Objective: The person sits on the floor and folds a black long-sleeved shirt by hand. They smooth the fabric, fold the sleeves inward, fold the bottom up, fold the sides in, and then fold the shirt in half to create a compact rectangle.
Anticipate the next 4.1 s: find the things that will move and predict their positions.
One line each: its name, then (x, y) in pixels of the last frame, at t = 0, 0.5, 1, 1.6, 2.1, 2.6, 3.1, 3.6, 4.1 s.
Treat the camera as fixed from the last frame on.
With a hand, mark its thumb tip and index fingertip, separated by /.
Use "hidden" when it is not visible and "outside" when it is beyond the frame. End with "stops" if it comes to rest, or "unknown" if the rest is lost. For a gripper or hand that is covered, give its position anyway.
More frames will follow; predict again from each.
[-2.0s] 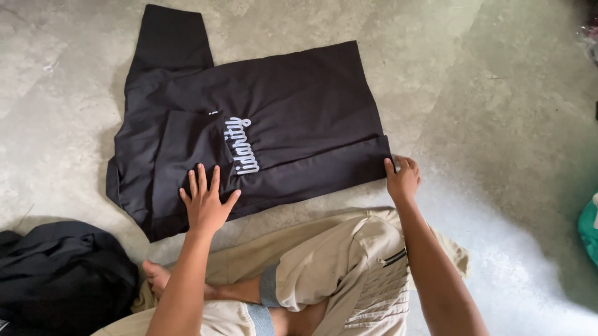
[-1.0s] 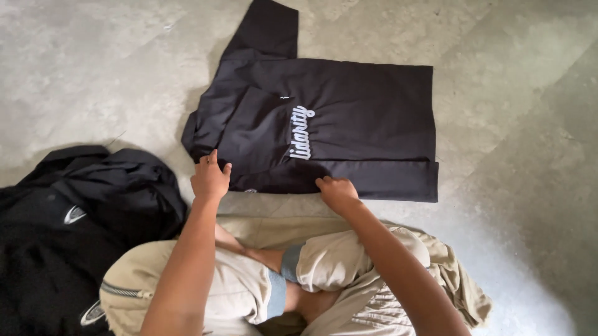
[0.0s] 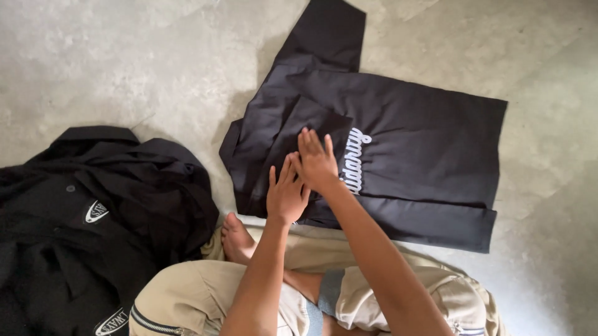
black shirt with white script lettering: (364, 151) (379, 154) (378, 151) (367, 152) (371, 145) (369, 148) (361, 150) (366, 148) (375, 148)
left hand: (308, 180)/(307, 163) (309, 183)/(309, 158) (308, 183)/(308, 158) (301, 193)/(298, 169) (274, 140)/(268, 132) (311, 154)/(313, 133) (313, 157)/(309, 145) (317, 149)/(310, 147) (323, 148)/(320, 134)
right hand: (291, 156)/(299, 136) (324, 122)/(329, 110) (319, 134)/(321, 125) (320, 175)/(318, 170) (335, 157)/(340, 154) (321, 171)/(324, 148) (470, 180)/(476, 171) (485, 214)/(488, 213) (498, 208)/(508, 207)

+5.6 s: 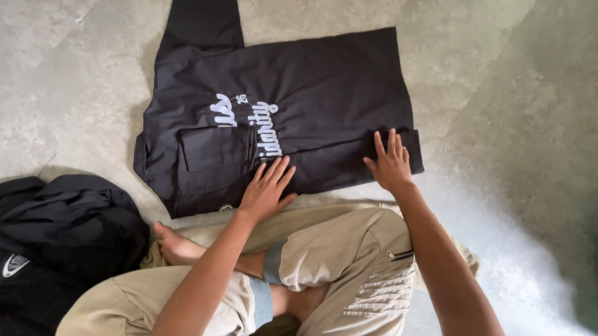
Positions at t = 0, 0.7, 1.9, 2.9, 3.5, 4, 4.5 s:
black shirt with white script lettering: (275, 121) (276, 122) (273, 126) (266, 135) (278, 126) (280, 148) (281, 142)
left hand: (295, 195)/(295, 168) (220, 202)/(220, 204) (228, 128)/(211, 107) (226, 127)/(208, 103) (228, 123)/(211, 102) (236, 125)/(222, 111) (242, 135)/(228, 130)
right hand: (364, 160)/(376, 134) (314, 188)/(310, 184) (187, 105)/(185, 74) (234, 55)/(240, 47) (244, 145)/(228, 131) (350, 86)/(350, 81) (367, 68)/(370, 76)

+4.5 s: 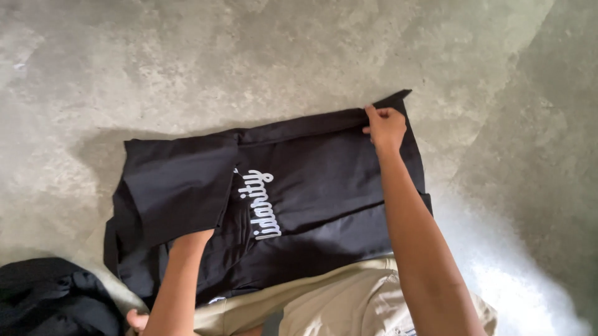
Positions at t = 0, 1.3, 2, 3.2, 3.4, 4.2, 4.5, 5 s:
black shirt with white script lettering: (273, 202) (280, 220) (286, 220) (289, 212) (293, 192) (289, 190) (278, 201) (275, 191)
left hand: (226, 202)/(209, 192) (171, 259)/(164, 266) (196, 239)/(174, 220) (276, 195)/(271, 169) (308, 224)/(307, 207) (320, 214)/(315, 193) (316, 212)/(313, 190) (301, 222)/(299, 193)
right hand: (368, 109)/(371, 117) (418, 170)/(418, 173) (420, 169)/(428, 169) (369, 162)/(377, 140) (419, 181)/(432, 170) (427, 187)/(432, 190) (354, 213)/(361, 182) (386, 196)/(410, 164)

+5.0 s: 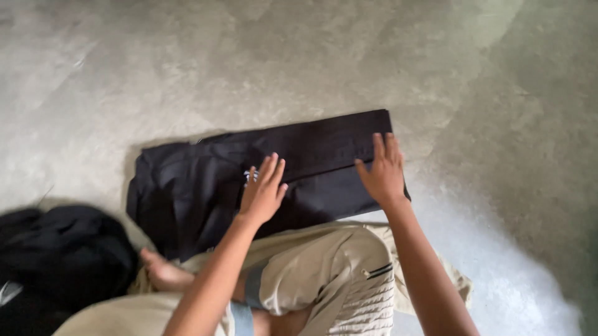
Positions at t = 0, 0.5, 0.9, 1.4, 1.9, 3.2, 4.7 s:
black shirt with white script lettering: (262, 157) (262, 182) (260, 184) (247, 192) (254, 189) (247, 184) (242, 183)
left hand: (285, 186)/(283, 161) (186, 208)/(181, 215) (173, 211)/(175, 211) (167, 234)/(192, 221) (196, 223)/(186, 233) (176, 187)/(172, 167) (287, 182)/(282, 172)
right hand: (358, 164)/(377, 136) (225, 247)/(218, 217) (222, 239)/(223, 234) (246, 203)/(248, 201) (233, 214)/(234, 206) (276, 179)/(277, 155) (377, 163)/(382, 165)

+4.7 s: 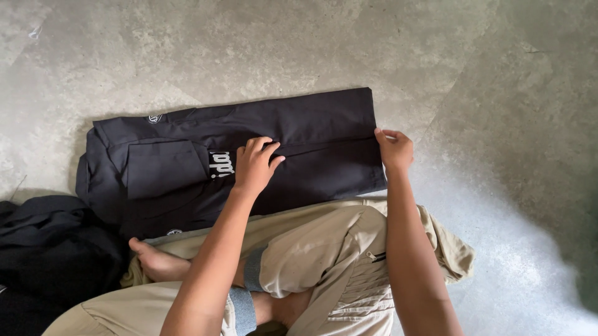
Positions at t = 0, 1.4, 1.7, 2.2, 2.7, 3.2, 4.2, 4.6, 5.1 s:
black shirt with white script lettering: (234, 161) (236, 160) (234, 157) (233, 157) (236, 158) (235, 156) (213, 158) (207, 159) (207, 163)
left hand: (282, 157)/(276, 147) (335, 158)/(327, 132) (334, 157)/(327, 131) (335, 156)/(328, 131) (335, 156)/(327, 131) (351, 145)/(337, 116) (302, 132)/(309, 120) (285, 134)/(277, 131) (303, 172)/(294, 144)
right hand: (377, 132)/(383, 134) (328, 139)/(335, 111) (356, 121)/(369, 104) (361, 134)/(373, 135) (359, 137)/(374, 135) (361, 129)/(369, 131) (308, 144)/(312, 137) (274, 158)/(283, 147) (315, 126)/(314, 114)

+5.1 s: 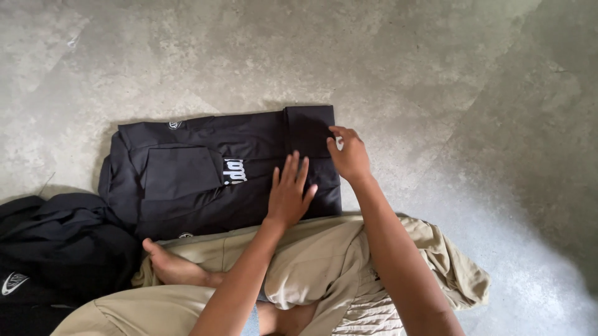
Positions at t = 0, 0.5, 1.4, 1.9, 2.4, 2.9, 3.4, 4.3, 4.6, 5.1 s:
black shirt with white script lettering: (222, 172) (222, 172) (221, 174) (218, 171) (240, 170) (216, 175) (214, 179) (210, 182) (208, 182) (218, 179)
left hand: (316, 186)/(308, 158) (324, 174)/(308, 147) (310, 150)/(297, 138) (301, 143)/(297, 132) (311, 132)/(309, 116) (199, 193)/(210, 162) (156, 193)/(172, 170) (170, 183)/(167, 182) (169, 190)/(167, 191) (169, 182)/(161, 180)
right hand: (331, 141)/(330, 129) (311, 146)/(309, 123) (328, 149)/(331, 151) (307, 151)/(304, 143) (305, 158)/(307, 145) (188, 182)/(202, 158) (251, 169)/(265, 150) (264, 170)/(267, 167) stops

